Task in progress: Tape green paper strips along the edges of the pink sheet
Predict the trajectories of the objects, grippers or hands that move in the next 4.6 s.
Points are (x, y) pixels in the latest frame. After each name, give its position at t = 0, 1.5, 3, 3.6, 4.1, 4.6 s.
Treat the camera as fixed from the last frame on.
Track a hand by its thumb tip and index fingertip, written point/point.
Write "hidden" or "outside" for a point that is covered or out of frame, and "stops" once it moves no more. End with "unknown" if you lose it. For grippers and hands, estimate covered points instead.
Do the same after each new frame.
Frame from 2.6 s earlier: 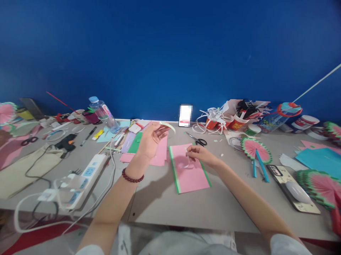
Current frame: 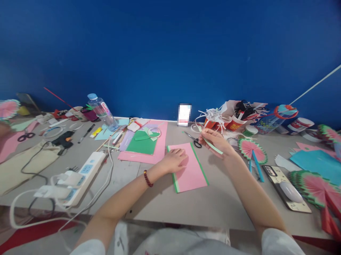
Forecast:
pink sheet with green edges: (187, 167) (199, 177) stops
long pale green paper strip: (213, 147) (185, 160) stops
left hand: (185, 167)/(187, 158) (177, 172)/(179, 168) (177, 173)/(177, 166) (178, 173)/(180, 163) stops
right hand: (202, 134)/(203, 135) (176, 160)/(183, 160) (178, 159)/(183, 159) (179, 159)/(183, 160) (182, 161)/(184, 161) (191, 160)/(193, 159)

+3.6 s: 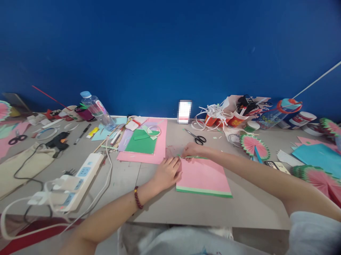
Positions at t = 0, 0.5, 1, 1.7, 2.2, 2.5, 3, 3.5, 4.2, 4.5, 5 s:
left hand: (180, 172)/(182, 162) (179, 171)/(182, 162) (179, 172)/(182, 162) (179, 171)/(182, 162) (179, 171)/(182, 162) (179, 171)/(181, 161) (179, 171)/(182, 162) (185, 171)/(185, 159) (198, 172)/(193, 161) stops
right hand: (180, 158)/(185, 159) (184, 160)/(186, 160) (193, 158)/(195, 157) (198, 159)/(197, 158) (199, 160)/(197, 158) (199, 160)/(197, 158) (198, 160)/(197, 158) (198, 160)/(197, 158) (198, 159)/(197, 158) (201, 159)/(199, 158) (204, 159)/(201, 158)

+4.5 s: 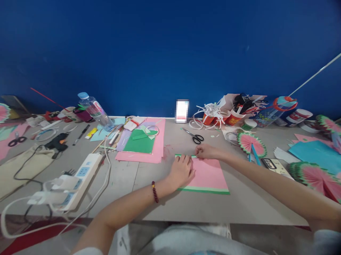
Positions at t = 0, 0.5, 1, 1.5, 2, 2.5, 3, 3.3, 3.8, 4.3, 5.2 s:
left hand: (194, 170)/(191, 159) (195, 170)/(191, 160) (194, 171)/(191, 160) (194, 170)/(193, 158) (194, 170)/(192, 159) (181, 170)/(179, 162) (153, 140)/(153, 136) (153, 137)/(153, 132) (158, 121)/(158, 123) (161, 122)/(162, 123) (204, 162)/(202, 163)
right hand: (199, 157)/(197, 156) (201, 157)/(198, 156) (201, 158)/(198, 156) (204, 151)/(200, 151) (200, 167)/(193, 159) (205, 167)/(199, 159) (204, 166)/(200, 159) (204, 166)/(200, 159) (204, 166)/(200, 160) (218, 155)/(216, 153) (208, 160)/(207, 162)

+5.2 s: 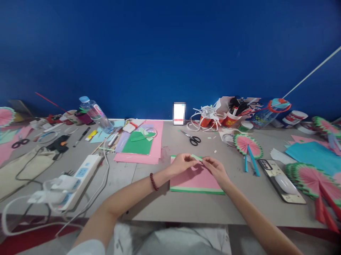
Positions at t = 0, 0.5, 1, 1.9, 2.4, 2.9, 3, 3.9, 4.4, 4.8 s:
pink sheet with green edges: (196, 176) (193, 182) stops
short pale green paper strip: (197, 158) (199, 160) (198, 164) (199, 164) (199, 164) (198, 164) (198, 164) (187, 163) (185, 161) (179, 163)
left hand: (199, 162)/(197, 164) (190, 185)/(191, 175) (190, 179)/(191, 173) (190, 181)/(195, 171) (191, 181)/(196, 171) (191, 181)/(196, 170) (191, 181)/(195, 171) (186, 159)/(187, 158) (184, 160)/(186, 158) (184, 158)/(181, 157)
right hand: (203, 160)/(203, 163) (206, 160)/(205, 164) (206, 163)/(204, 166) (206, 162)/(205, 165) (209, 161)/(208, 164) (206, 171)/(200, 165) (206, 167)/(201, 163) (195, 163)/(190, 163) (191, 160)/(185, 159) (188, 149)/(185, 147)

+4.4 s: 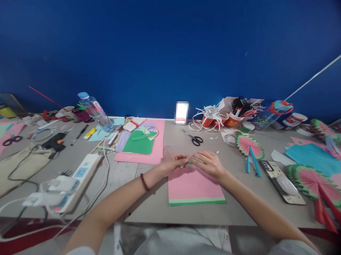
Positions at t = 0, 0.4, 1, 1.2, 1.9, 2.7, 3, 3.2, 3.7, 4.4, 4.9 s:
short pale green paper strip: (189, 161) (183, 164) (186, 168) (185, 167) (179, 159) (181, 161) (183, 162) (184, 163) (185, 163) (176, 139) (174, 135)
thin white tape roll: (151, 132) (151, 132) (151, 132) (150, 133) (182, 140) (184, 148) (188, 146) (189, 144) (186, 145) (194, 145) (191, 150)
left hand: (189, 161)/(190, 159) (188, 159)/(185, 158) (190, 165)/(186, 166) (190, 166)/(185, 167) (181, 159)/(181, 159) (183, 162)/(185, 162) (185, 164)/(187, 165) (185, 164)/(186, 164) (185, 165)/(188, 165) (179, 136)/(177, 136) (176, 134)/(174, 135)
right hand: (195, 160)/(188, 160) (192, 149)/(188, 147) (166, 134)/(161, 133) (161, 133)/(157, 133) (180, 147)/(180, 147) (186, 158)/(183, 156) (189, 153)/(187, 152) (189, 152)/(187, 151) (190, 153)/(188, 148) (197, 137)/(198, 139) (183, 143)/(186, 146)

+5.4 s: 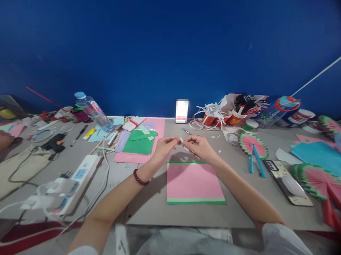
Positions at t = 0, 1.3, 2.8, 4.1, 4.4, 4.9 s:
thin white tape roll: (193, 149) (193, 158) (190, 157) stops

